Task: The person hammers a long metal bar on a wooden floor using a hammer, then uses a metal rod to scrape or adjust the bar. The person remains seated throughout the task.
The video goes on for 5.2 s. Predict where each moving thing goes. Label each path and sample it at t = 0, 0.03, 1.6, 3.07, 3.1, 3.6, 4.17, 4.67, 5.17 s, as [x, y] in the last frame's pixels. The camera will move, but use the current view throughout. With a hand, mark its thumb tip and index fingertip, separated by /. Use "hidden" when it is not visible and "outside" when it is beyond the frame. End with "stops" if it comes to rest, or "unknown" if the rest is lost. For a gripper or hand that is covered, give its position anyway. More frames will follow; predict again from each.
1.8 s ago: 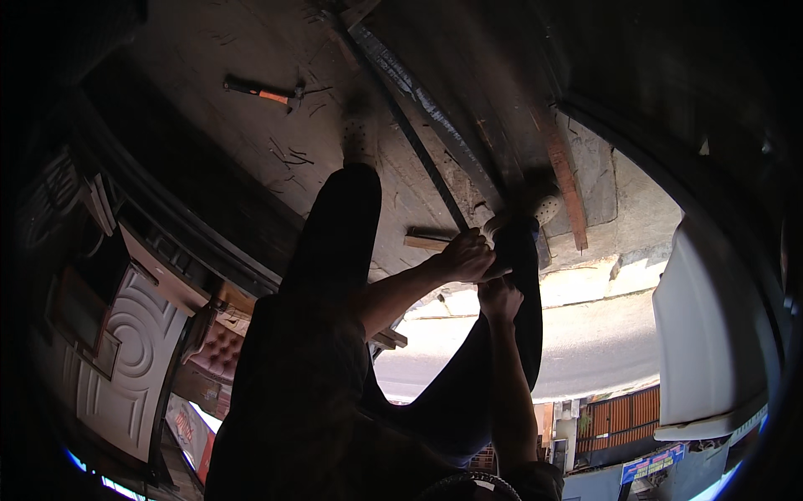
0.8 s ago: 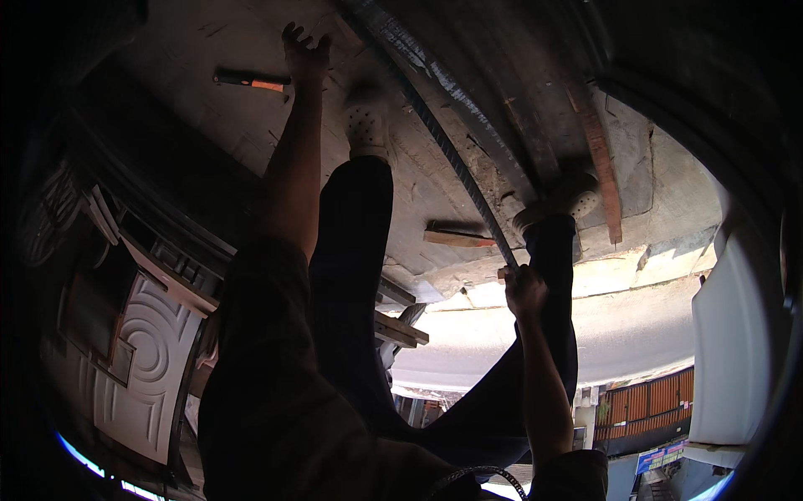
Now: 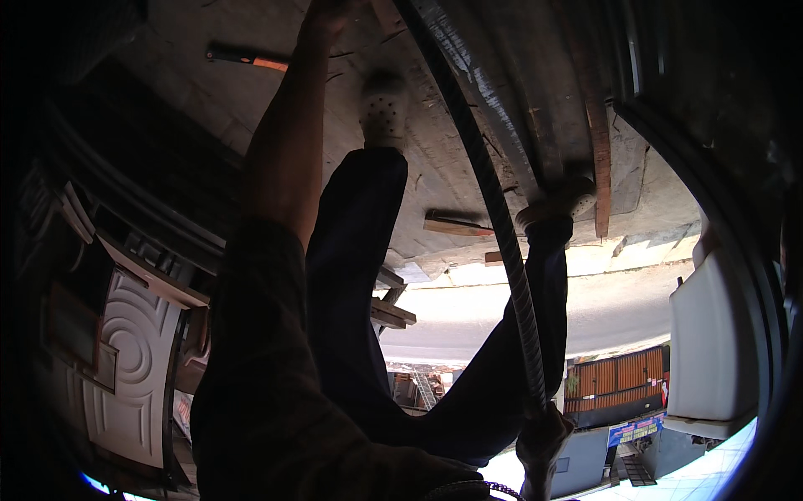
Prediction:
ribbed steel crowbar: [489, 188] [493, 190] [435, 132] [462, 108] [464, 110] [460, 110] [469, 133] [457, 141] [473, 150]
small flat wood piece: [386, 16] [386, 16] [386, 16] [386, 16] [386, 16] [386, 16] [382, 13] [338, 9] [331, 71]
left hand: outside outside outside [423, 15]/[402, 17] [417, 16]/[400, 16] outside outside [321, 22]/[333, 23] [331, 81]/[311, 95]
right hand: [529, 410]/[537, 414] [533, 416]/[540, 424] [511, 251]/[522, 261] [522, 207]/[530, 204] [522, 211]/[529, 209] [531, 256]/[537, 249] [525, 292]/[530, 298] [511, 293]/[516, 297] [523, 298]/[529, 296]

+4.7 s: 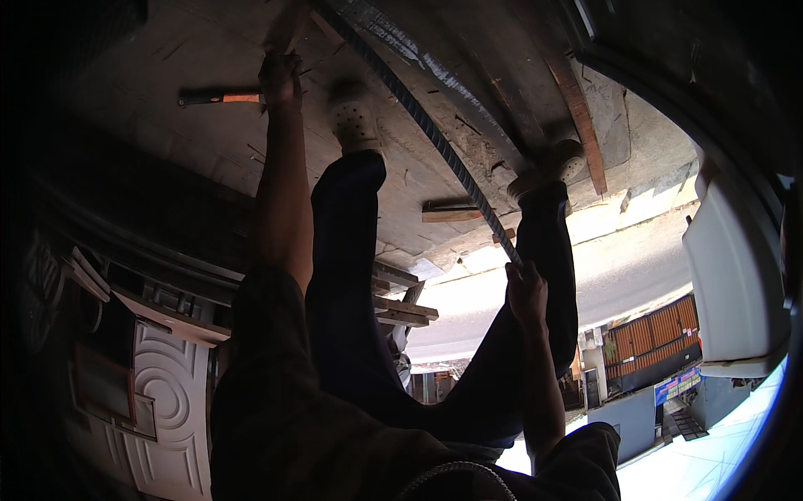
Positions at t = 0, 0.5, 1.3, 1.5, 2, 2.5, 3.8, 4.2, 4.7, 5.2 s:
ribbed steel crowbar: [429, 129] [446, 133] [457, 109] [460, 110] [466, 113] [481, 120] [477, 132] [461, 121] [421, 92] [461, 127]
thick reddish wooden block: hidden hidden hidden hidden [311, 29] [348, 32] [305, 38] [300, 28] [315, 29] [343, 15]
small flat wood piece: [287, 31] [297, 90] [305, 96] [307, 97] stops
left hand: [274, 47]/[286, 45] [298, 100]/[284, 117] [351, 29]/outside [346, 29]/outside [350, 40]/[310, 41] [342, 31]/[318, 40] [309, 38]/[308, 38] [304, 26]/[308, 16] [297, 18]/[297, 18] [288, 24]/[305, 28]
right hand: [513, 267]/[520, 270] [526, 269]/[532, 266] [544, 291]/[551, 292] [556, 300]/[562, 301] [559, 303]/[565, 308] [557, 299]/[562, 304] [563, 350]/[565, 357] [541, 303]/[548, 312] [522, 194]/[528, 196] [580, 292]/[587, 305]

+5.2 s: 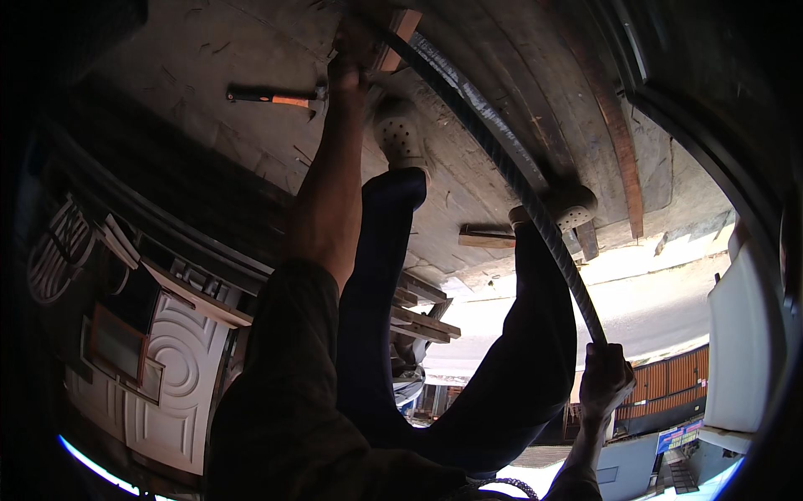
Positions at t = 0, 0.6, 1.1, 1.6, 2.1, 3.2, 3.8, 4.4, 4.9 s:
ribbed steel crowbar: [504, 163] [520, 167] [578, 180] [508, 137] [533, 181] [516, 134] [499, 126] [476, 108] [470, 111]
thick reddish wooden block: [394, 38] [365, 62] [357, 38] [317, 63] [327, 80] [366, 51] [392, 52] [371, 39] [392, 36]
left hand: [339, 37]/[357, 41] [351, 71]/[361, 62] [340, 31]/[349, 38] [348, 50]/[357, 69] [379, 83]/[361, 76] [390, 53]/[375, 47] [353, 24]/[381, 27] [359, 41]/[358, 38] [362, 29]/[372, 32]
right hand: [596, 342]/[600, 356] [605, 365]/[607, 380] outside/[660, 479] outside [566, 500]/[593, 478] [584, 299]/[592, 293] [567, 235]/[572, 234] [559, 203]/[574, 186] [549, 198]/[561, 196]

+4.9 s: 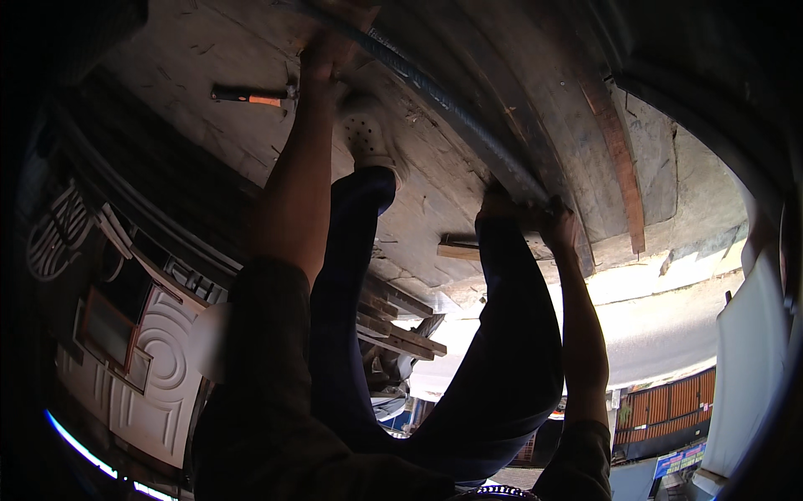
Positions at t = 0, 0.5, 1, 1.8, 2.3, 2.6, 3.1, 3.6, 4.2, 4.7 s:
ribbed steel crowbar: [445, 106] [428, 102] [391, 160] [322, 241] [396, 262] [396, 242] [458, 193] [479, 180] [490, 193] [476, 174]
thick reddish wooden block: [345, 25] [396, 25] stops
left hand: [323, 22]/[336, 25] [373, 76]/[414, 87] [378, 132]/[403, 152] [340, 163]/[340, 136] [374, 257]/[383, 218] [311, 170]/[307, 166] [346, 107]/[341, 86] [357, 111]/[361, 92] [339, 44]/[341, 50] [353, 22]/[352, 20]
right hand: [534, 202]/[548, 201] [521, 240]/[538, 246] [471, 335]/[484, 338] [336, 388]/[332, 386] [364, 446]/[379, 442] [396, 455]/[396, 461] [429, 449]/[444, 437] [446, 426]/[455, 423] [456, 439]/[470, 418] [450, 436]/[467, 419]

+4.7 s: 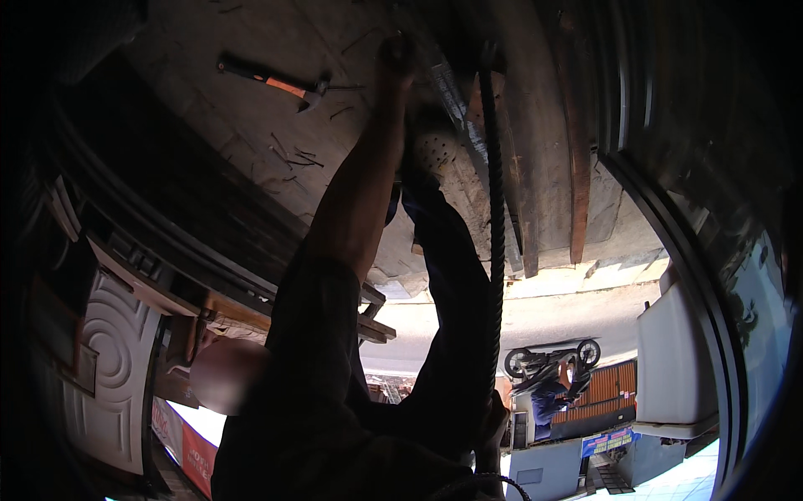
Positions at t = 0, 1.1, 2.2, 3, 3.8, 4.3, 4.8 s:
ribbed steel crowbar: [497, 213] [452, 223] [448, 190] [461, 175] [453, 168] [457, 171] [466, 207]
left hand: [414, 45]/[409, 39] [445, 110]/[450, 105] [465, 221]/[461, 218] [475, 207]/[476, 207] [475, 197]/[469, 199] [453, 183]/[439, 169] [426, 55]/[400, 48]
right hand: [485, 396]/[486, 385] [446, 411]/[471, 376] [473, 330]/[483, 329] [483, 293]/[491, 292] [485, 259]/[497, 253] [489, 262]/[494, 269] [496, 347]/[501, 356]

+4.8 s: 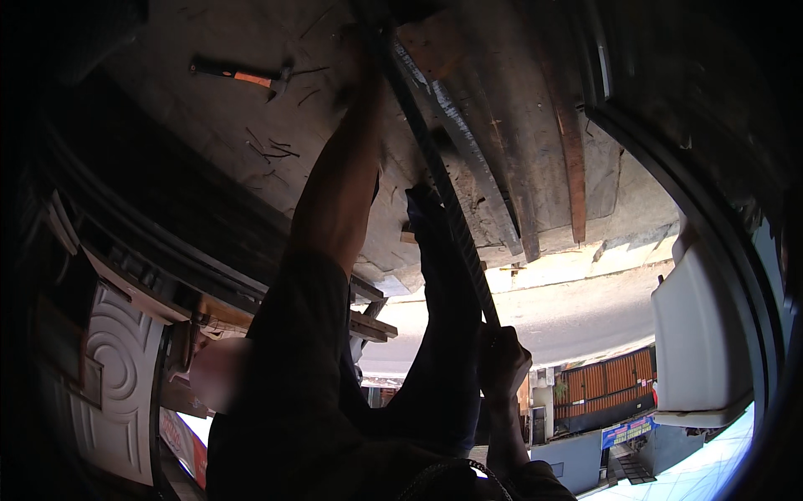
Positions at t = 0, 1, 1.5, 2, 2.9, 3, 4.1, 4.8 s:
ribbed steel crowbar: [439, 173] [429, 173] [438, 150] [418, 136] [425, 111] [425, 111] [404, 133] [360, 299]
left hand: [388, 28]/[362, 25] outside outside [439, 108]/[410, 106] [431, 94]/[406, 103] [428, 94]/[405, 104] [393, 88]/[365, 77] [189, 270]/[200, 258]
right hand: [485, 332]/[493, 342] [470, 383]/[479, 384] [478, 299]/[488, 313] [467, 283]/[477, 294] [476, 192]/[504, 178] [476, 192]/[501, 179] [438, 263]/[449, 265] [411, 438]/[405, 435]

